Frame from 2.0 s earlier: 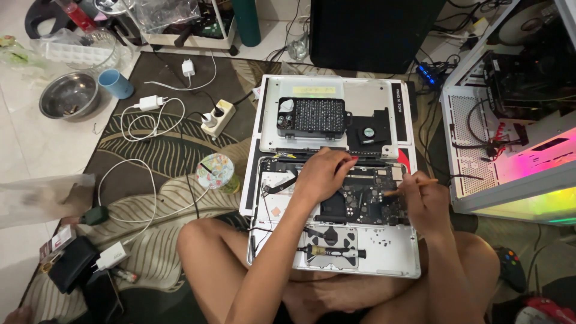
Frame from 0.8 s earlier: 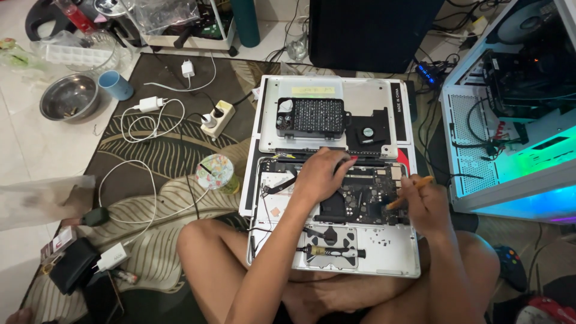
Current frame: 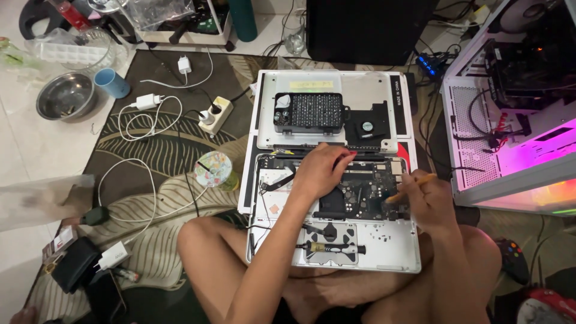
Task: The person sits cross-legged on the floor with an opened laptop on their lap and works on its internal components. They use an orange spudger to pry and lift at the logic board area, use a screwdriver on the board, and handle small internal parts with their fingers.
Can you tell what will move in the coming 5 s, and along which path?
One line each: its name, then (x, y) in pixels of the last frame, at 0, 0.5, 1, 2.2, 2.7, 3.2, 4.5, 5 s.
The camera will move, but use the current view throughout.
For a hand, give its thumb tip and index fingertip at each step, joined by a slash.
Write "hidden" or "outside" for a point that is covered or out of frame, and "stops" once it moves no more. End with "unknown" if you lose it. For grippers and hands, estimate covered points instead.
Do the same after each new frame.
small orange-handled brush: (410, 189) (410, 191) (408, 190) (387, 200) (384, 202) (388, 200) (357, 201) (384, 197)
right hand: (405, 177)/(401, 197) (401, 180)/(400, 200) (398, 180)/(396, 202) (377, 189)/(382, 209) (376, 189)/(381, 209) (377, 191)/(380, 199) (364, 202)/(357, 204) (384, 191)/(381, 209)

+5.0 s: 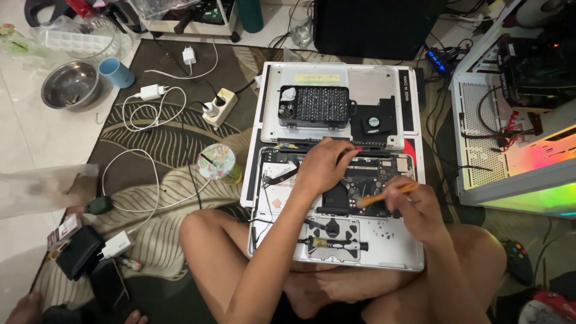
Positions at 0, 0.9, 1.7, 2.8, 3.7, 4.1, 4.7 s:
small orange-handled brush: (389, 194) (388, 185) (405, 174) (402, 173) stops
right hand: (390, 189)/(385, 207) (391, 178)/(382, 186) (406, 172)/(399, 180) (407, 170)/(399, 176) (402, 170)/(397, 172) (397, 171)/(391, 175) (408, 169)/(400, 176)

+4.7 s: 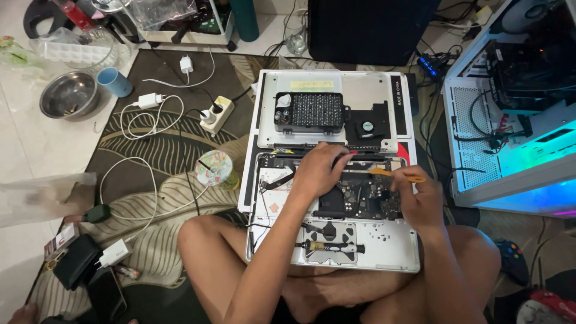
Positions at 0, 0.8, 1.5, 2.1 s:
right hand: (403, 172)/(395, 178) (389, 175)/(382, 179) (399, 172)/(394, 178) (407, 172)/(402, 174)

